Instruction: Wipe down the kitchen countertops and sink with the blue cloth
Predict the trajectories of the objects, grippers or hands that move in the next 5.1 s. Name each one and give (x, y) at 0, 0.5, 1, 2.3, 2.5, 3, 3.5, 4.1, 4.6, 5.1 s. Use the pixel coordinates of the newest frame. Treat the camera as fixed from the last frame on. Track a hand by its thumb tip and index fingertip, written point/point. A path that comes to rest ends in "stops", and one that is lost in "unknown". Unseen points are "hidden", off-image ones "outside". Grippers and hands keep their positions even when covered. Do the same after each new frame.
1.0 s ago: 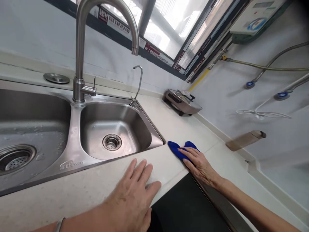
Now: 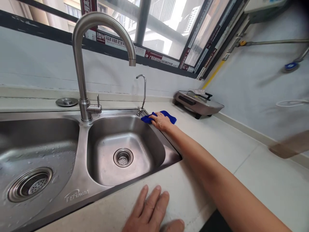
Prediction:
blue cloth: (158, 118) (181, 141) (189, 184) (75, 162) (78, 150) (91, 128) (92, 161) (117, 189) (122, 147) (124, 130)
left hand: (163, 224)/(179, 219) outside/(181, 228) outside/(197, 207) (87, 159)/(79, 153) (89, 144)/(81, 139) (94, 130)/(86, 123) (96, 168)/(100, 157) (131, 170)/(116, 173) unknown
right hand: (152, 121)/(149, 118) (174, 148)/(168, 143) (161, 214)/(147, 189) (192, 152)/(192, 158) (189, 151)/(191, 158) (190, 151)/(191, 156) (196, 154)/(193, 158) (194, 151)/(195, 155) (193, 150)/(197, 155) (191, 150)/(195, 155)

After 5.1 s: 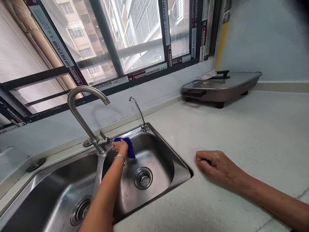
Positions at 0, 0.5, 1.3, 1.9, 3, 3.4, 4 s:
blue cloth: (130, 153) (134, 140) (144, 138) hidden (186, 174) (185, 217) (213, 171)
right hand: (200, 164)/(207, 170) (201, 162)/(207, 168) (201, 162)/(206, 168) (201, 162)/(206, 167) (217, 149)/(210, 148) (211, 151)/(208, 153) (298, 169)/(275, 159)

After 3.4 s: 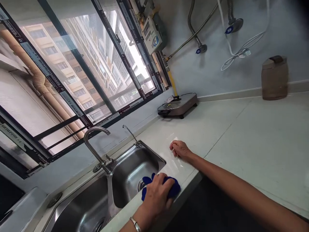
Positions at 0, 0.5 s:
blue cloth: (162, 186) (172, 158)
left hand: (169, 198)/(173, 184) (189, 164)/(180, 140)
right hand: (172, 148)/(171, 150) (199, 145)/(194, 143)

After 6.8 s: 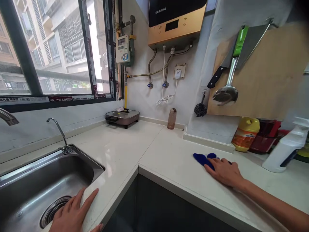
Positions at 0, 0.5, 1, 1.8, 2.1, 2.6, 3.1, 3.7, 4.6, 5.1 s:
blue cloth: (206, 160) (189, 145) (133, 137) (103, 169) (126, 169) (174, 150) (143, 149) (114, 181) (98, 145) (123, 134)
right hand: (206, 166)/(207, 161) (181, 146)/(187, 148) (128, 140)/(132, 140) (107, 173)/(100, 171) (131, 174)/(125, 170) (176, 154)/(175, 150) (143, 153)/(143, 150) (119, 186)/(111, 182) (98, 146)/(99, 144) (123, 134)/(125, 134)

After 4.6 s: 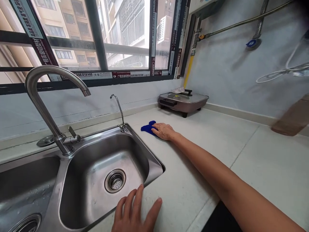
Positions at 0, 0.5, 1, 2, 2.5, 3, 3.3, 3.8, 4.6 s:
blue cloth: (150, 128) (179, 121) (220, 130) (148, 150) (132, 131) (139, 125) (152, 132) (171, 173) (178, 162)
right hand: (151, 129)/(151, 128) (180, 121)/(182, 121) (220, 132)/(223, 131) (151, 156)/(145, 149) (132, 134)/(131, 130) (137, 127)/(141, 125) (154, 137)/(153, 132) (178, 187)/(167, 169) (177, 174)/(174, 163)

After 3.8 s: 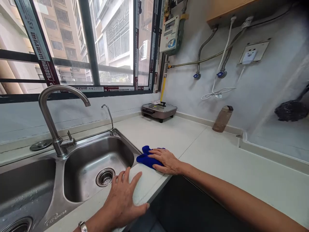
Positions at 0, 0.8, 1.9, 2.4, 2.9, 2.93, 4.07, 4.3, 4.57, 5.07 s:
blue cloth: (149, 158) (153, 150) (186, 167) (216, 223) outside outside outside outside outside (180, 218)
left hand: (146, 207)/(140, 174) (144, 203)/(136, 168) (147, 198)/(143, 177) (149, 200)/(143, 177) (149, 199)/(145, 177) (149, 199)/(145, 178) (151, 203)/(148, 177) stops
right hand: (153, 165)/(146, 156) (152, 157)/(151, 152) (187, 182)/(178, 169) outside/(206, 227) outside outside outside outside outside outside/(176, 231)

